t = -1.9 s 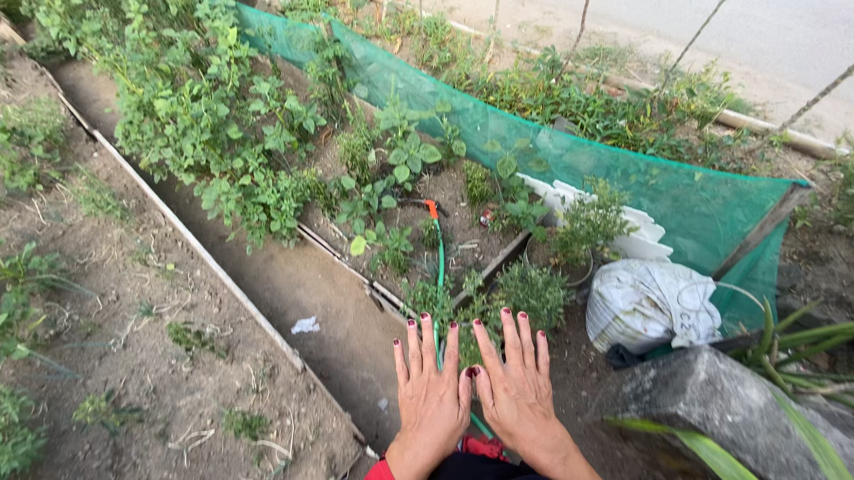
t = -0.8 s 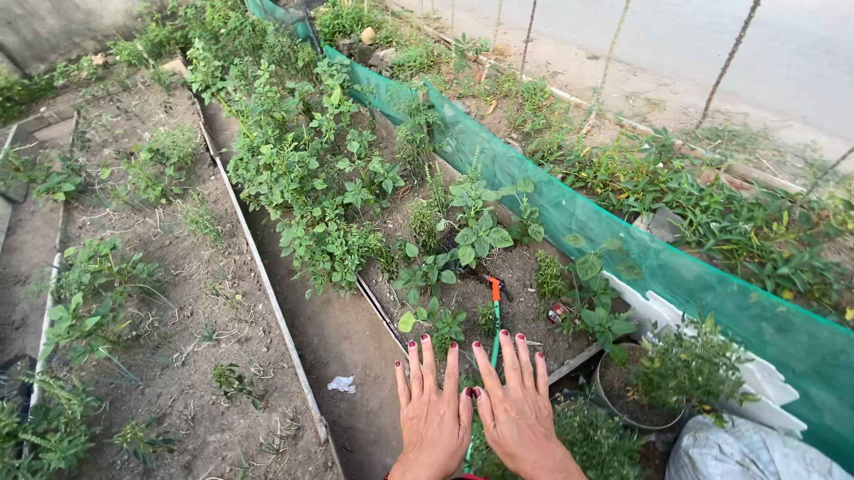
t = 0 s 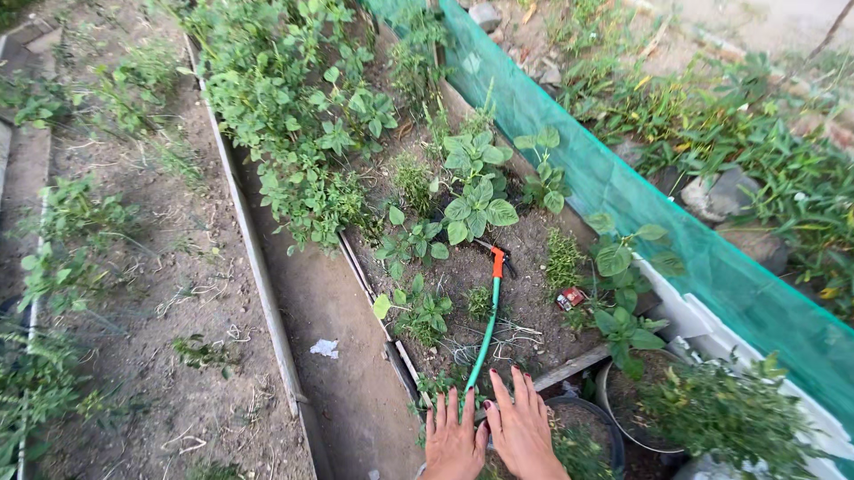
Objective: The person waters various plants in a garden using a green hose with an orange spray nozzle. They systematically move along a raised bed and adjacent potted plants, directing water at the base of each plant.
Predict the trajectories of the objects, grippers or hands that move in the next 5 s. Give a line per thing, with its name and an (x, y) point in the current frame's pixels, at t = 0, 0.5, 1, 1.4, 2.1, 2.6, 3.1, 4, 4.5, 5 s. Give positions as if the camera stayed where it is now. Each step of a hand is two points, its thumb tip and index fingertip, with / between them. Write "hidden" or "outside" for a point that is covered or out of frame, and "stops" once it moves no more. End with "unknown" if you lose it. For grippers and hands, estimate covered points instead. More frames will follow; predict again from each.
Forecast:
green hose with orange spray nozzle: (498, 263) (498, 263) (504, 213) (500, 252) (543, 324) (558, 354) (554, 343) (572, 354) (576, 348) (590, 355)
thin green onion stalk: (526, 331) (526, 331) (526, 331) (526, 331) (526, 331) (526, 331) (501, 304) (540, 290) (521, 294) (521, 294)
left hand: (483, 428)/(467, 389) (472, 377)/(465, 361) (477, 333)/(474, 319) (493, 324)/(479, 310) (533, 411)/(527, 422) (492, 325)/(497, 323) (478, 305)/(481, 305) (559, 309)/(548, 287) (552, 296)/(551, 283) (554, 374)/(553, 357)
right hand: (490, 405)/(497, 372) (508, 337)/(507, 333) (477, 320)/(488, 313) (462, 390)/(467, 368) (574, 336)/(548, 336) (574, 386)/(560, 384) (559, 391)/(548, 390) (565, 410)/(565, 403) (561, 402)/(565, 391) (568, 390)/(573, 383)

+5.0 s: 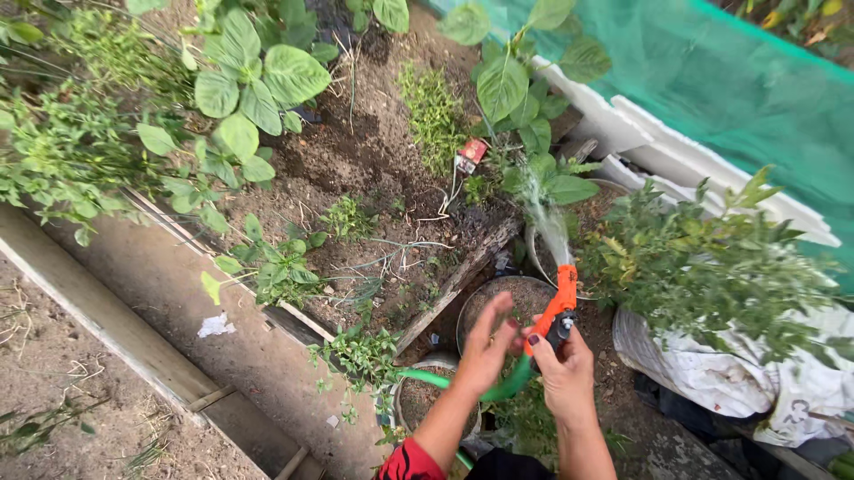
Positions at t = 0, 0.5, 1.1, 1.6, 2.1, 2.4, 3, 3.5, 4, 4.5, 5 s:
green hose with orange spray nozzle: (556, 307) (546, 334) (457, 385) outside (336, 441) (321, 438) outside outside outside outside outside
left hand: (512, 324)/(505, 294) (524, 393)/(499, 359) (469, 453)/(436, 420) outside outside outside outside outside outside outside outside
right hand: (534, 338)/(539, 321) (523, 362)/(523, 346) (450, 425)/(448, 413) outside (319, 452)/(319, 461) (308, 471)/outside outside outside outside outside outside

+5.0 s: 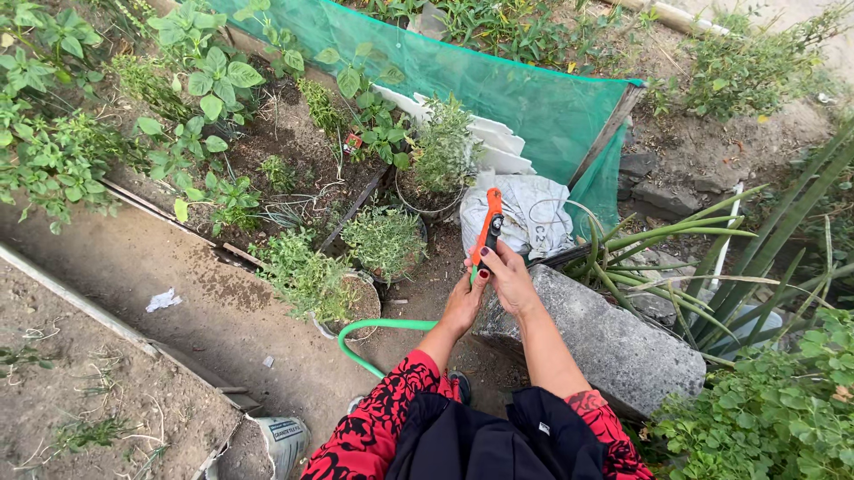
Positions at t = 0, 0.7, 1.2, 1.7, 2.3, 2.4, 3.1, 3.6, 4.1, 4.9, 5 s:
left hand: (484, 272)/(478, 264) (491, 256)/(487, 274) (495, 257)/(492, 279) (498, 263)/(496, 289) (499, 266)/(497, 293) (499, 267)/(497, 292) (500, 264)/(493, 281) (501, 261)/(507, 288) (503, 271)/(513, 293) (502, 275)/(502, 269) (495, 277)/(495, 273)
right hand: (485, 250)/(477, 245) (492, 236)/(485, 236) (496, 236)/(488, 235) (497, 242)/(490, 245) (497, 246)/(490, 247) (497, 247)/(490, 248) (499, 244)/(492, 245) (499, 240)/(492, 242) (501, 250)/(495, 253) (500, 258)/(495, 259) (499, 260)/(495, 259)

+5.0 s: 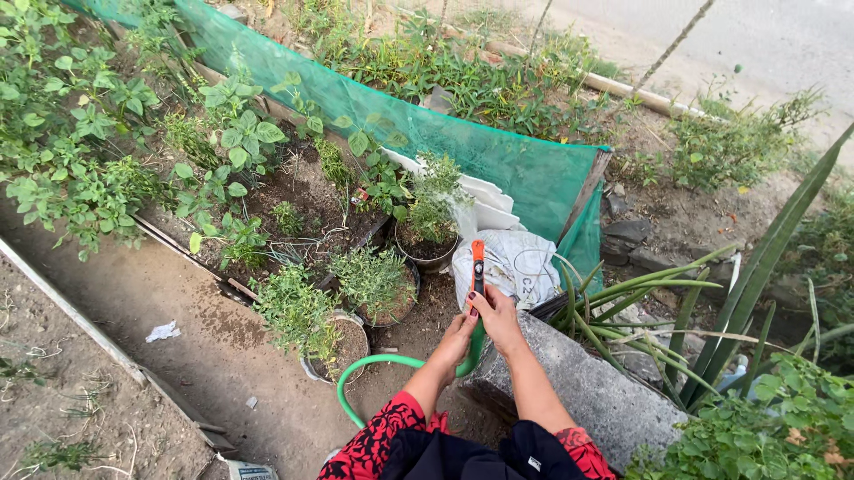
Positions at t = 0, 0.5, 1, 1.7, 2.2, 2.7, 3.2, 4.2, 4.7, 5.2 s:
green hose with orange spray nozzle: (478, 269) (471, 275) (444, 318) (399, 370) (393, 377) (389, 382) (387, 383) (391, 386) (397, 387) (385, 385)
left hand: (472, 314)/(475, 312) (467, 324)/(473, 321) (394, 342)/(407, 341) (321, 375)/(334, 370) (294, 387)/(308, 381) (286, 390)/(300, 382) (284, 392)/(297, 385) (290, 394)/(301, 386) stops
right hand: (473, 296)/(470, 295) (464, 304)/(463, 303) (438, 345)/(439, 343) (392, 399)/(399, 397) (386, 407)/(392, 407) (382, 411)/(388, 409) (378, 412)/(386, 408) (382, 414)/(389, 411) (389, 416)/(395, 416) (378, 414)/(386, 414)

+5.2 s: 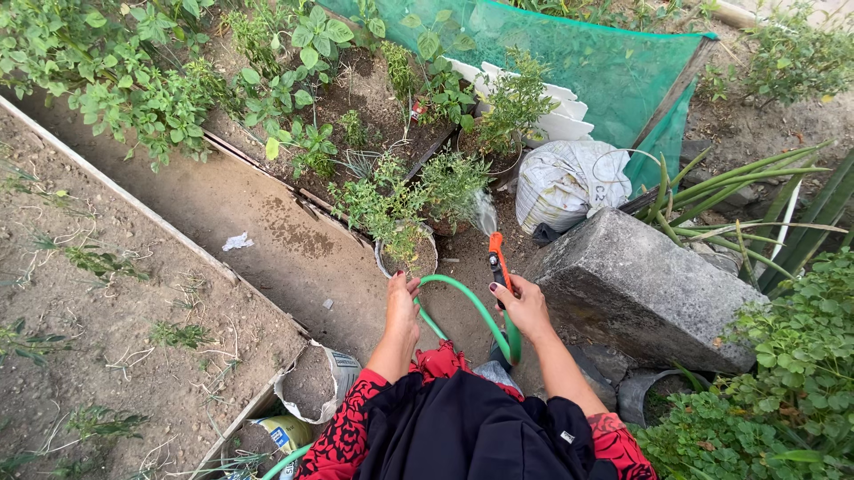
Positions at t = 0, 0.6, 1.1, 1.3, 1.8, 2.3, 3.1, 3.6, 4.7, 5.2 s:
green hose with orange spray nozzle: (498, 263) (465, 294) (450, 302) (448, 298) (445, 296) (449, 301) (455, 313) (459, 303) (445, 303) (424, 281)
left hand: (401, 274)/(403, 272) (378, 280)/(380, 278) (363, 286)/(365, 283) (360, 286)/(362, 284) (357, 286)/(362, 284) (357, 286)/(361, 284) (358, 291)/(362, 288) (360, 285)/(363, 284) (352, 284)/(356, 282) (388, 290)/(377, 280)
right hand: (493, 286)/(497, 289) (467, 317)/(471, 315) (455, 324)/(465, 328) (451, 321)/(461, 324) (450, 319)/(456, 322) (452, 323)/(462, 329) (458, 332)/(466, 338) (462, 323)/(470, 330) (449, 326)/(459, 331) (429, 304)/(433, 303)

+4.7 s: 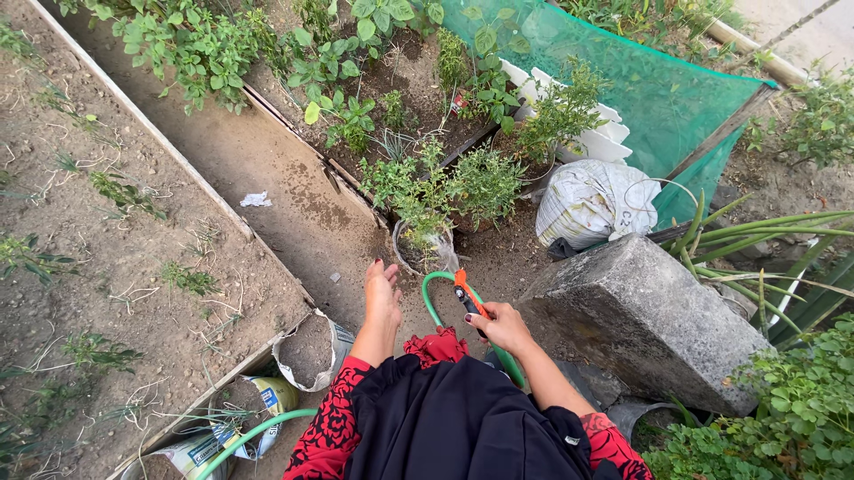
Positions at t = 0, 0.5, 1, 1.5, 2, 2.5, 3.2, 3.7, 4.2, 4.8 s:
green hose with orange spray nozzle: (468, 295) (455, 269) (448, 256) (469, 237) (514, 209) (588, 171) (634, 174) (626, 176) (632, 167) (614, 160)
left hand: (378, 261)/(379, 260) (411, 273)/(400, 262) (444, 280)/(437, 264) (481, 285)/(473, 268) (520, 271)/(534, 287) (581, 221)/(602, 259) (636, 209)/(641, 236) (625, 214)/(623, 238) (626, 207)/(623, 229) (611, 194)/(606, 217)
right hand: (470, 317)/(478, 324) (457, 293)/(458, 292) (452, 283)/(453, 279) (472, 265)/(473, 258) (515, 237)/(514, 236) (592, 198)/(589, 199) (634, 194)/(626, 198) (629, 194)/(620, 198) (635, 185)/(627, 186) (614, 174)/(606, 177)

